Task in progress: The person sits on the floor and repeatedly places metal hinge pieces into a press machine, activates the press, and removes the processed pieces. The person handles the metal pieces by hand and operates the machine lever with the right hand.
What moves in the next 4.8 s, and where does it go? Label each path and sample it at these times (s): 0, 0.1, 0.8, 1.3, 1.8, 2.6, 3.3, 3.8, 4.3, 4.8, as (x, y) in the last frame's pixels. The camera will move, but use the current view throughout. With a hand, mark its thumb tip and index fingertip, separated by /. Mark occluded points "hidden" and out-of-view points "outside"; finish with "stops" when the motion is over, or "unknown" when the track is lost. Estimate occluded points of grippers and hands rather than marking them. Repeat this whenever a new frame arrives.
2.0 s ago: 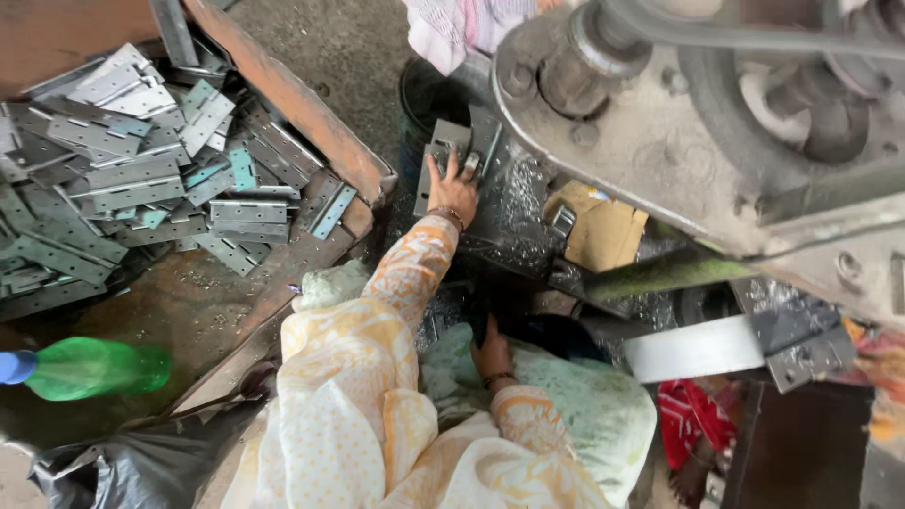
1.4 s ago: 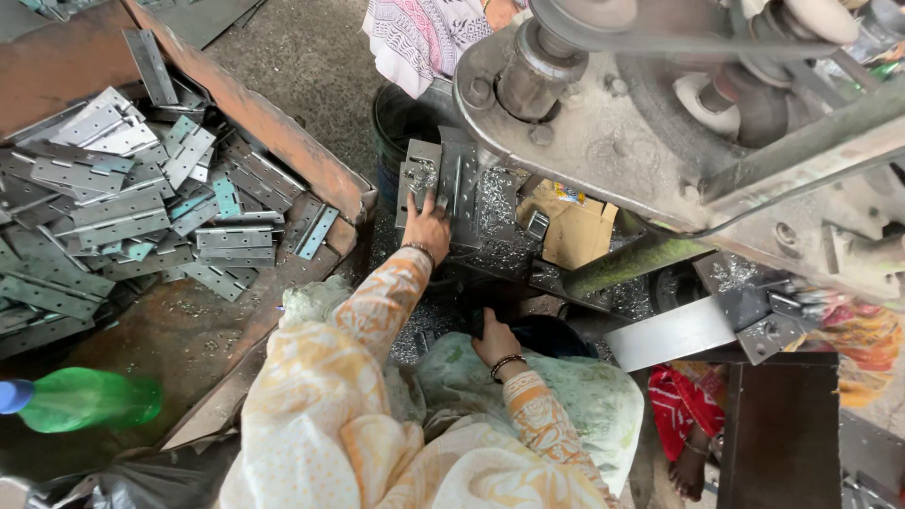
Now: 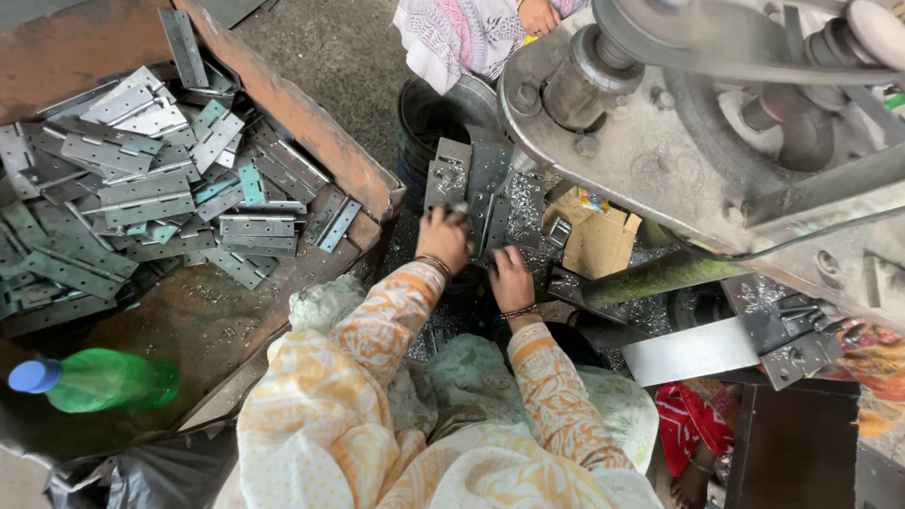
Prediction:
steel hinge: (488, 222) (485, 214) (483, 204) (482, 186) (487, 182) (489, 169) (488, 160) stops
machine lever with dark green grip: (481, 290) (481, 296) (481, 329) (488, 330) (491, 329) (494, 326) (492, 332) (490, 320) stops
left hand: (469, 246)/(466, 219) (475, 258)/(471, 233) (471, 246)/(468, 235) (473, 232)/(468, 219) (473, 229)/(472, 211) (480, 230)/(474, 211) (477, 209)/(466, 186) (329, 235)/(325, 230) (347, 229)/(342, 222) (318, 227)/(309, 221)
right hand: (492, 269)/(494, 250) (489, 269)/(488, 244) (474, 343)/(493, 314) (485, 347)/(500, 315) stops

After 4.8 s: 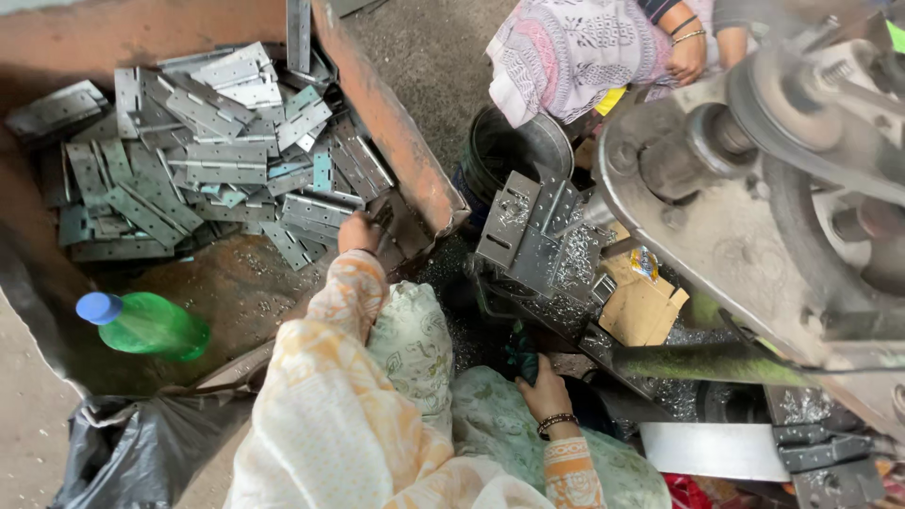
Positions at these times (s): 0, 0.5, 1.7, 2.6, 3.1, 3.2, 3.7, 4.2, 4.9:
steel hinge with bluish leaf: (379, 219) (480, 186) (543, 244) (551, 226) (550, 224) (554, 223) (555, 214) (554, 211) (553, 205)
left hand: (375, 225)/(367, 218) (462, 212)/(458, 196) (525, 278)/(531, 257) (530, 268)/(521, 259) (530, 264)/(524, 251) (531, 261)/(531, 246) (533, 255)/(532, 241) (533, 253)/(530, 237) (524, 249)/(527, 231)
right hand: (518, 380)/(539, 355) (517, 370)/(539, 346) (518, 373)/(539, 350) (519, 373)/(542, 346) (502, 376)/(527, 349) (507, 378)/(531, 349) (495, 376)/(520, 351) (517, 379)/(537, 352) (510, 379)/(529, 352)

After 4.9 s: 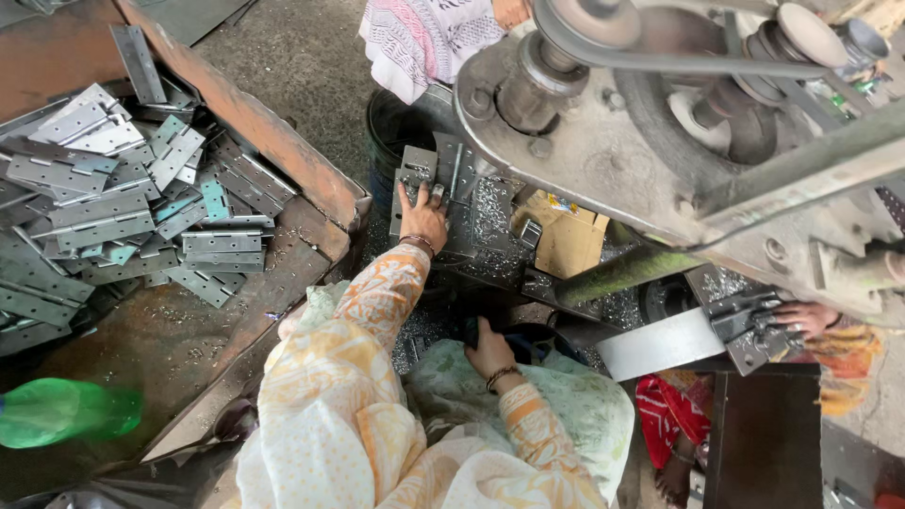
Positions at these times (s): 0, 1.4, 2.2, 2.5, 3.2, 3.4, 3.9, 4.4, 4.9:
steel hinge with bluish leaf: (455, 170) (454, 203) (454, 228) (460, 221) (460, 204) (461, 202) (459, 186) stops
left hand: (443, 220)/(443, 202) (448, 257)/(453, 242) (454, 243)/(449, 216) (457, 264)/(449, 238) (453, 246)/(447, 237) (454, 245)/(444, 237) (452, 233)/(450, 218) (456, 213)/(453, 205) (447, 233)/(449, 215)
right hand: (468, 348)/(481, 317) (468, 332)/(487, 304) (466, 272)/(468, 253) (466, 286)/(476, 255) (463, 345)/(481, 315) (472, 346)/(486, 312) (461, 349)/(477, 316) (467, 345)/(483, 313) (473, 346)/(486, 315)

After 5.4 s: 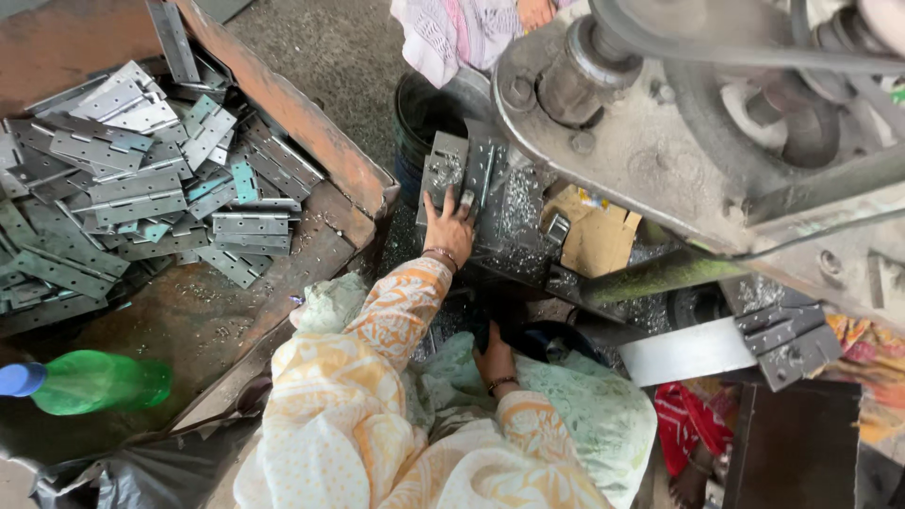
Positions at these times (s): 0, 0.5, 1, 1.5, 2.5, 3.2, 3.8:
steel hinge with bluish leaf: (485, 173) (485, 152) (480, 155) (491, 158) stops
steel hinge: (250, 228) (250, 228) (250, 228) (250, 228) (264, 223) (282, 253) (479, 217)
machine lever with dark green grip: (481, 334) (484, 331) (488, 326) (484, 333) (493, 315) (493, 324) (492, 323)
left hand: (473, 231)/(475, 208) (478, 209)/(472, 192) (470, 215)/(461, 208) (472, 217)/(471, 200) (281, 229)/(280, 210) (304, 266)/(281, 248) (469, 257)/(467, 226)
right hand: (473, 345)/(493, 314) (479, 341)/(498, 313) (487, 342)/(501, 312) (477, 346)/(496, 314) (492, 338)/(507, 307) (491, 347)/(504, 320) (486, 339)/(504, 311)

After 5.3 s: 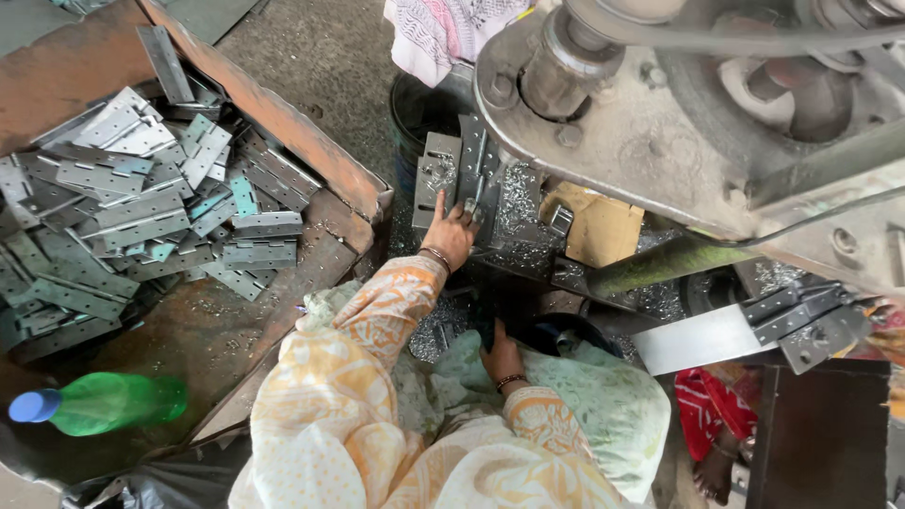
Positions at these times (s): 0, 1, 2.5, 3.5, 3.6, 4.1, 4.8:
steel hinge: (478, 195) (472, 182) (475, 177) (473, 162) (468, 168) (474, 214) (504, 249)
left hand: (468, 241)/(476, 221) (470, 224)/(471, 209) (470, 228)/(468, 209) (463, 210)/(463, 187) (461, 219)/(459, 197) (455, 250)/(456, 237) (453, 232)/(457, 224)
right hand: (479, 350)/(496, 319) (484, 346)/(501, 316) (477, 350)/(494, 319) (481, 347)/(497, 315) (485, 345)/(499, 314) (490, 337)/(504, 310) (506, 272)/(517, 264)

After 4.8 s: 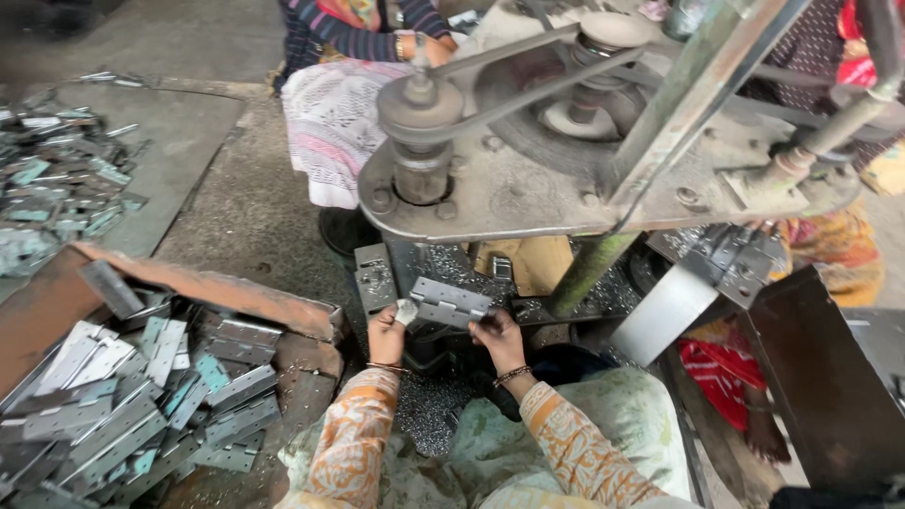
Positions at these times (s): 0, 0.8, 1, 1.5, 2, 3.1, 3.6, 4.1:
steel hinge: (450, 304) (428, 286) (425, 280) (423, 283) (419, 267) (417, 253) (414, 244) (411, 251)
machine lever with dark green grip: (481, 370) (471, 356) (477, 370) (478, 382) (483, 391) (486, 384) (487, 397) (497, 376)
left hand: (410, 310)/(412, 301) (432, 319)/(425, 304) (428, 314)/(424, 302) (428, 317)/(421, 308) (423, 299)/(418, 293) (434, 301)/(420, 287) (427, 297)/(415, 279) (348, 312)/(336, 306)
right hand: (470, 324)/(477, 314) (471, 370)/(471, 335) (486, 395)/(485, 349) (484, 401)/(485, 359) (484, 406)/(488, 367) (484, 398)/(488, 362) (482, 408)/(485, 371) (494, 393)/(496, 359)

